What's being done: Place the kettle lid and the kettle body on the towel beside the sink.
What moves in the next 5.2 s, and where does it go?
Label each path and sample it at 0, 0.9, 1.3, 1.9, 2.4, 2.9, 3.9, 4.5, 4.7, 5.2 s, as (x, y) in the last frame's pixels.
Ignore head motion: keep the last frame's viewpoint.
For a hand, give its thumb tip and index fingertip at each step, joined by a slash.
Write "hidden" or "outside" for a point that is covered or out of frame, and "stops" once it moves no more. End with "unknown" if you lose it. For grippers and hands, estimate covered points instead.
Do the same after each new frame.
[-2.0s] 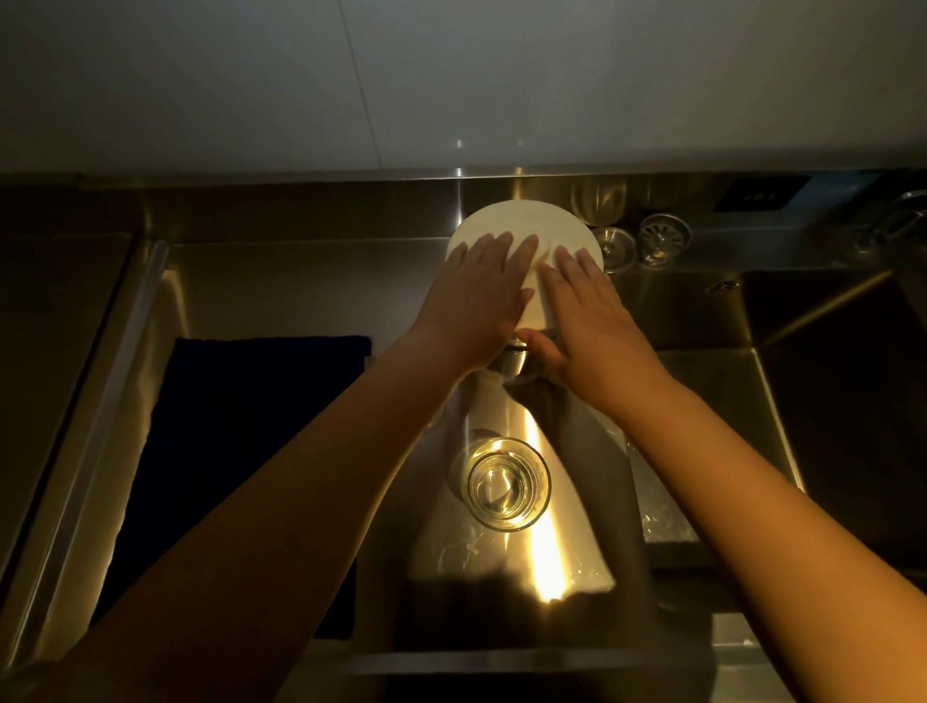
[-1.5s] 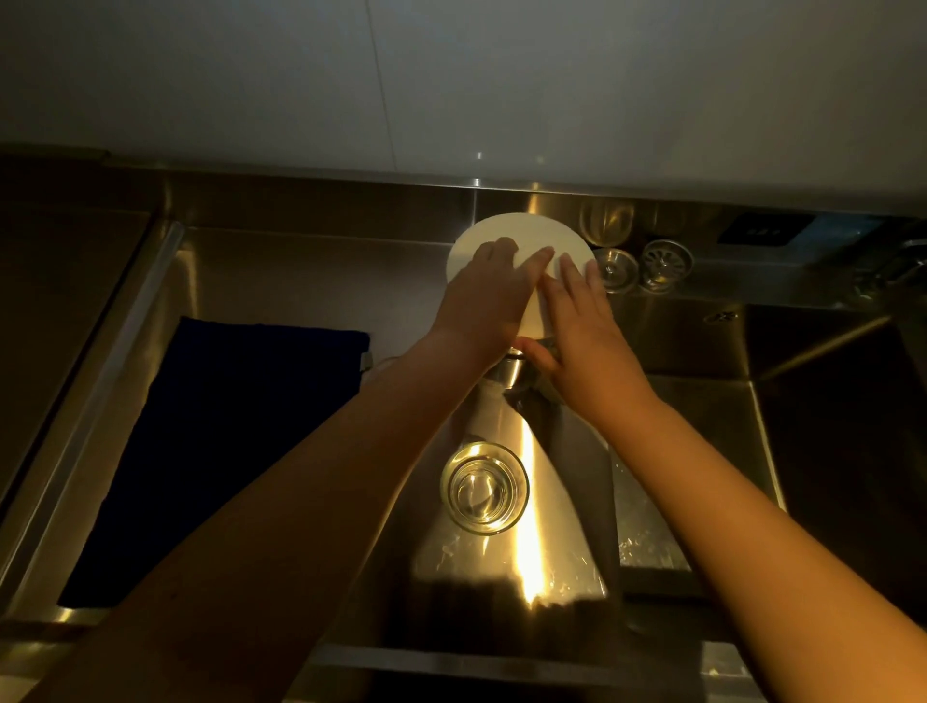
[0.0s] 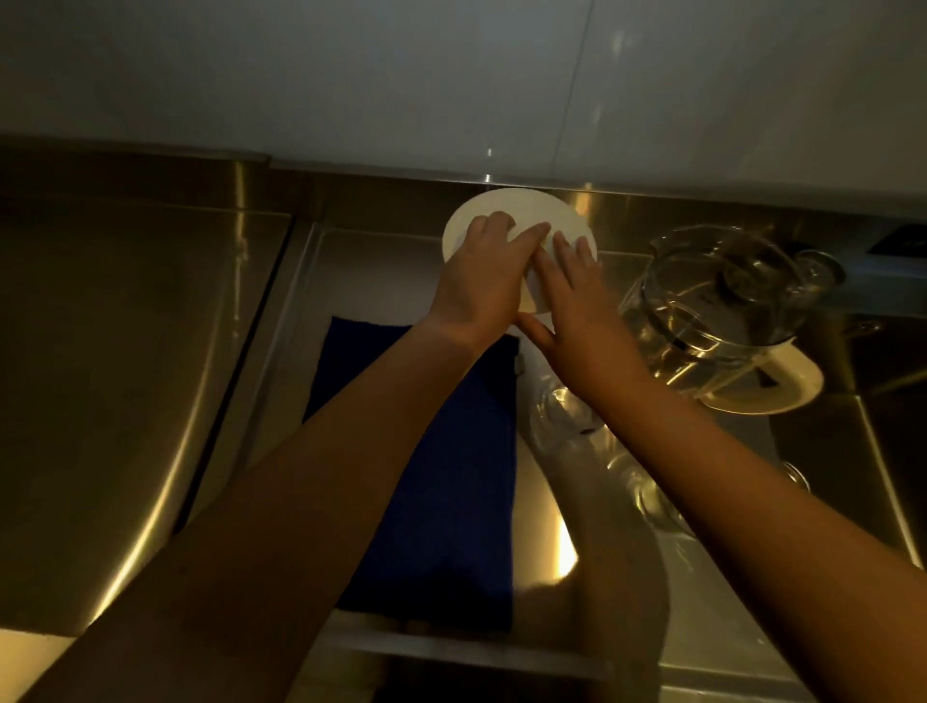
round white kettle lid: (519, 249) (459, 281) stops
glass kettle with white base and handle: (713, 319) (713, 319) (713, 319) (713, 319) (713, 319) (713, 319) (708, 315) (723, 293) (722, 269) (533, 299)
left hand: (526, 271)/(538, 214) (466, 318)/(463, 264) (467, 311)/(464, 268) (458, 300)/(460, 258) (523, 284)/(523, 234) (698, 348)/(712, 281) (691, 359)/(707, 332) (698, 343)/(721, 318) (697, 333)/(713, 310) (502, 393)/(511, 355)
right hand: (509, 309)/(539, 236) (447, 326)/(467, 267) (449, 321)/(467, 265) (454, 319)/(471, 266) (531, 313)/(546, 244) (700, 367)/(724, 289) (754, 372)/(740, 342) (772, 352)/(754, 317) (774, 346)/(761, 302) (587, 379)/(548, 350)

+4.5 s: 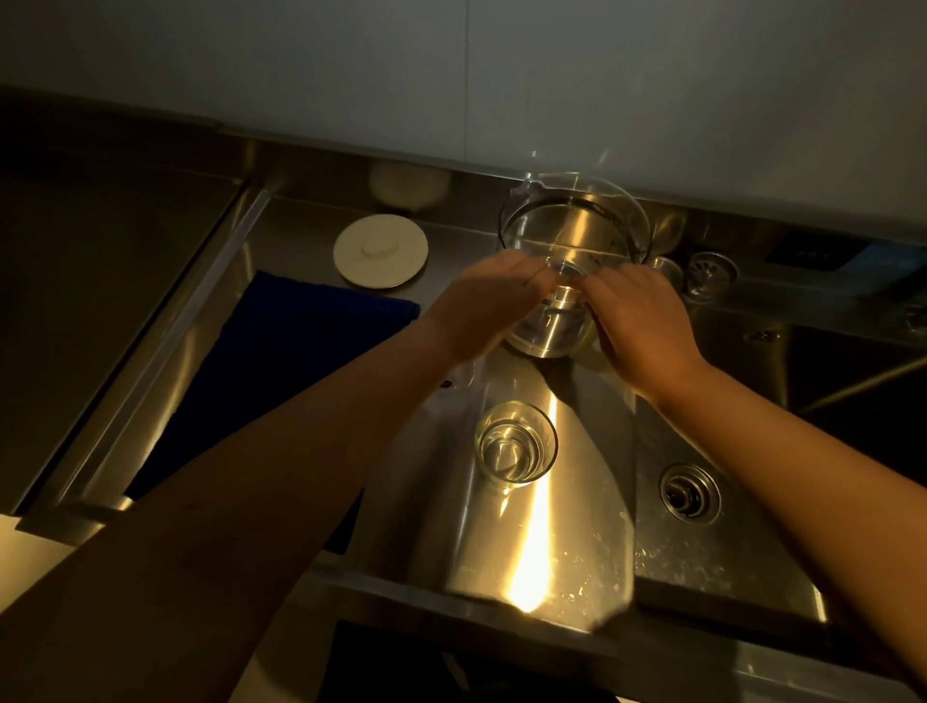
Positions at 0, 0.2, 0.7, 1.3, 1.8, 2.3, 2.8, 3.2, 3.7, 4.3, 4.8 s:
glass kettle with white base and handle: (568, 264) (552, 235) (360, 230) (267, 352) (264, 376) (267, 379) (276, 386) (272, 381) (272, 366) (273, 372) (282, 364)
left hand: (524, 299)/(547, 280) (506, 283)/(517, 263) (264, 287)/(296, 266) (165, 412)/(198, 388) (162, 446)/(195, 417) (184, 433)/(202, 408) (184, 387)/(204, 351) (195, 384)/(212, 325) (228, 371)/(235, 301) (236, 353)/(207, 279) (245, 340)/(261, 282)
right hand: (597, 317)/(576, 281) (580, 304)/(560, 258) (374, 301)/(332, 267) (244, 444)/(221, 396) (244, 460)/(228, 420) (265, 475)/(239, 400) (285, 416)/(232, 343) (264, 427)/(255, 344) (287, 399)/(262, 316) (243, 362)/(223, 291) (293, 406)/(267, 326)

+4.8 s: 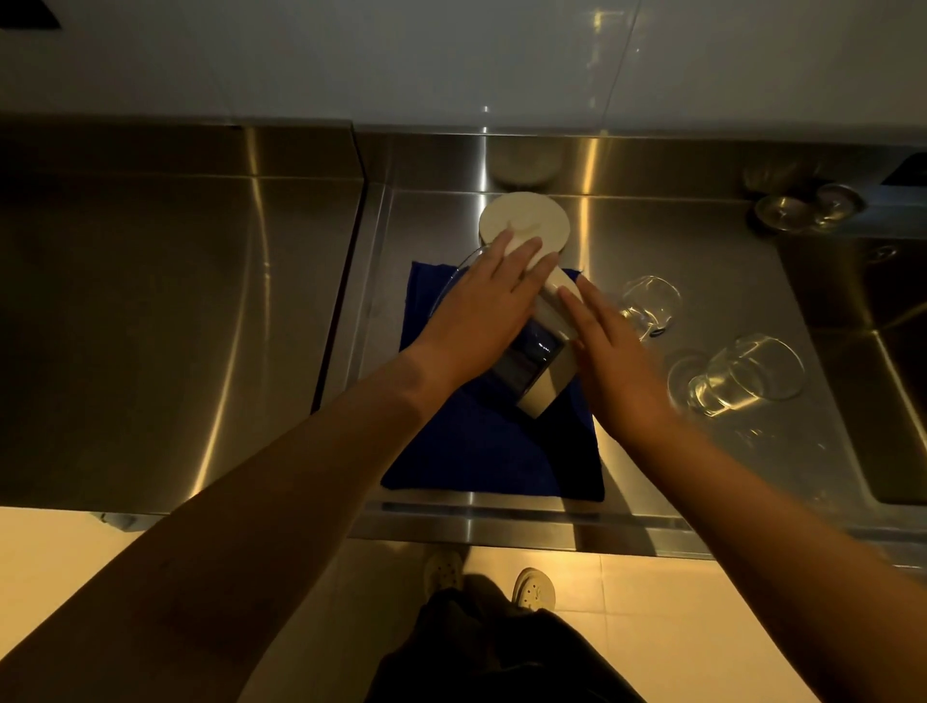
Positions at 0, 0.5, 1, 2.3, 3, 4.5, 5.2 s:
glass kettle with white base and handle: (519, 336) (528, 330) (539, 322) (512, 325) (517, 300) (520, 277) (532, 275)
left hand: (520, 312)/(548, 251) (534, 295)/(569, 253) (534, 289)/(559, 238) (516, 296)/(539, 252) (511, 256)/(529, 223) (468, 265)/(498, 211) (493, 281)/(516, 221)
right hand: (572, 366)/(567, 290) (571, 338)/(572, 273) (591, 298)/(573, 248) (532, 402)/(564, 258) (543, 365)/(554, 221) (523, 305)/(530, 233) (528, 298)/(524, 239)

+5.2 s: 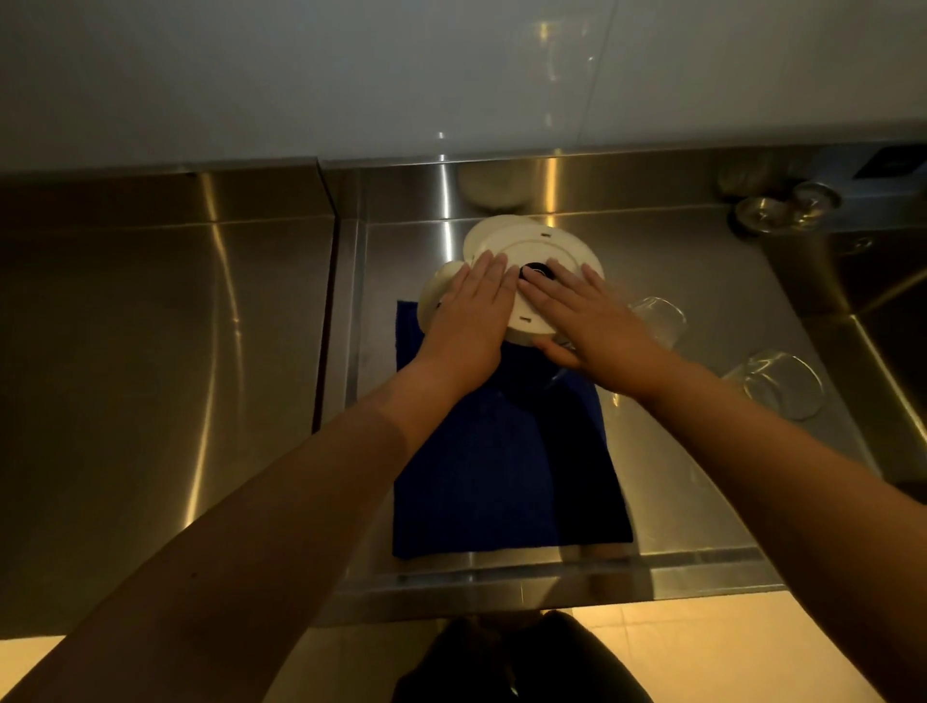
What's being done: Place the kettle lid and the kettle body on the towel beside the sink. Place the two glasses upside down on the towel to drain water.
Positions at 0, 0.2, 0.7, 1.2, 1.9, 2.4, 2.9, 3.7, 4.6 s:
flared clear drinking glass: (773, 386) (773, 386) (773, 386) (773, 386) (781, 396) (686, 430) (582, 490) (541, 495) (530, 499)
left hand: (494, 323)/(512, 259) (496, 320)/(513, 254) (666, 363)/(680, 294) (755, 429)/(765, 361) (741, 446)/(762, 434) (666, 468)/(680, 439) (564, 532)/(575, 518) (534, 526)/(547, 504) (519, 531)/(510, 464)
right hand: (535, 340)/(523, 278) (536, 340)/(526, 280) (683, 378)/(686, 303) (765, 428)/(773, 356) (792, 436)/(786, 422) (710, 476)/(692, 451) (610, 539)/(583, 502) (544, 526)/(567, 450) (544, 522)/(524, 458)

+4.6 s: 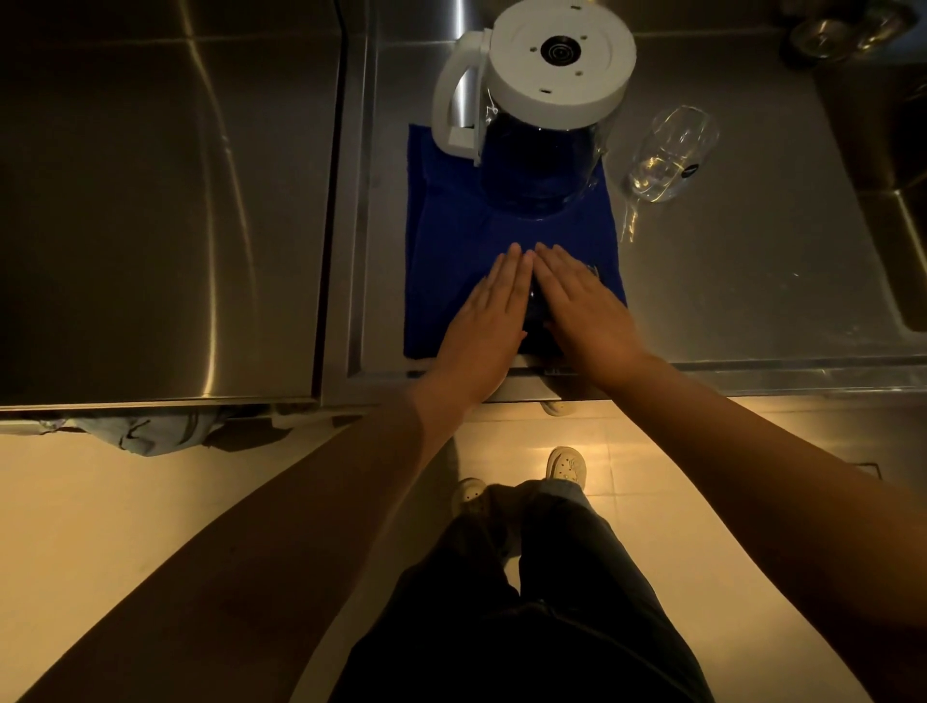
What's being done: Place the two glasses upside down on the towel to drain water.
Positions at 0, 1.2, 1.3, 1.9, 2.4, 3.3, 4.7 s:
flared clear drinking glass: (537, 297) (543, 269) (540, 266) (535, 271) (525, 267) (520, 243) (520, 243)
clear glass with dark sticker: (672, 154) (672, 154) (672, 154) (672, 154) (672, 154) (672, 154) (674, 86)
left hand: (525, 331)/(520, 255) (541, 300)/(543, 231) (544, 295)/(538, 225) (528, 297)/(532, 216) (508, 271)/(519, 199) (671, 175)/(682, 101) (679, 84)/(677, 38)
right hand: (550, 325)/(535, 256) (562, 296)/(555, 241) (549, 296)/(546, 237) (552, 302)/(545, 232) (554, 289)/(534, 220) (687, 189)/(699, 125) (682, 101)/(702, 35)

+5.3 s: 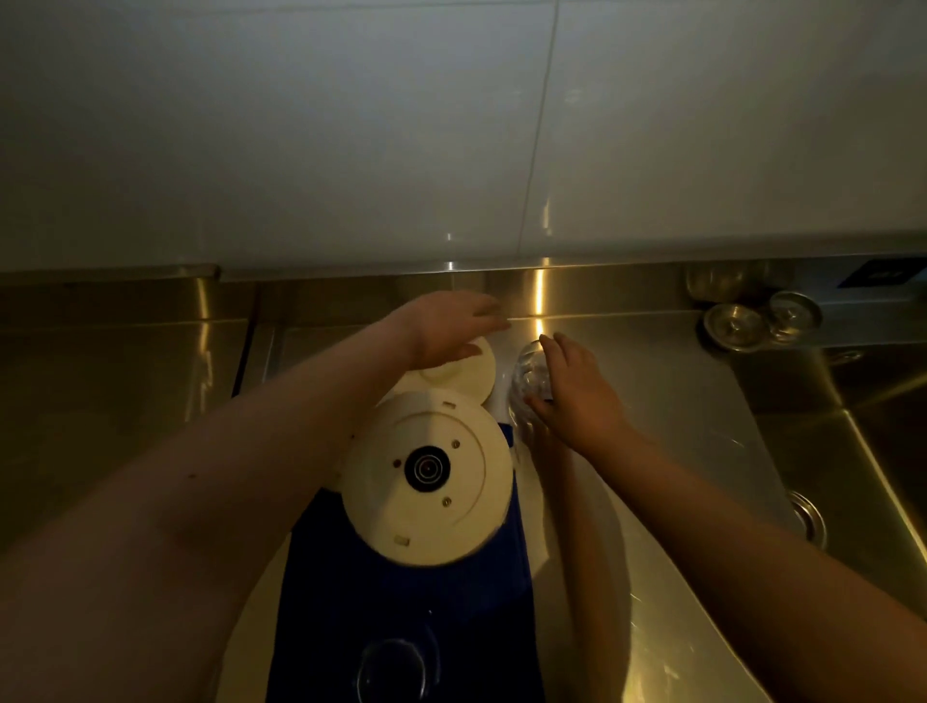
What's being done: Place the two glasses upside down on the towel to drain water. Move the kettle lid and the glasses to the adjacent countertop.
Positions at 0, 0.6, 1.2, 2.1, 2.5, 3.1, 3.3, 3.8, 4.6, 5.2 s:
round white kettle lid: (449, 371) (449, 371) (432, 358) (267, 361) outside outside hidden outside outside outside
clear glass with dark sticker: (536, 374) (514, 362) (513, 364) (450, 326) (193, 606) outside outside outside outside outside
left hand: (480, 343)/(512, 309) (448, 375)/(472, 356) (427, 372)/(462, 351) (293, 370)/(329, 304) outside/(86, 594) outside outside outside outside outside
right hand: (523, 393)/(542, 332) (499, 368)/(513, 318) (500, 370)/(511, 322) (417, 354)/(414, 252) (167, 683)/(91, 570) outside outside outside outside outside

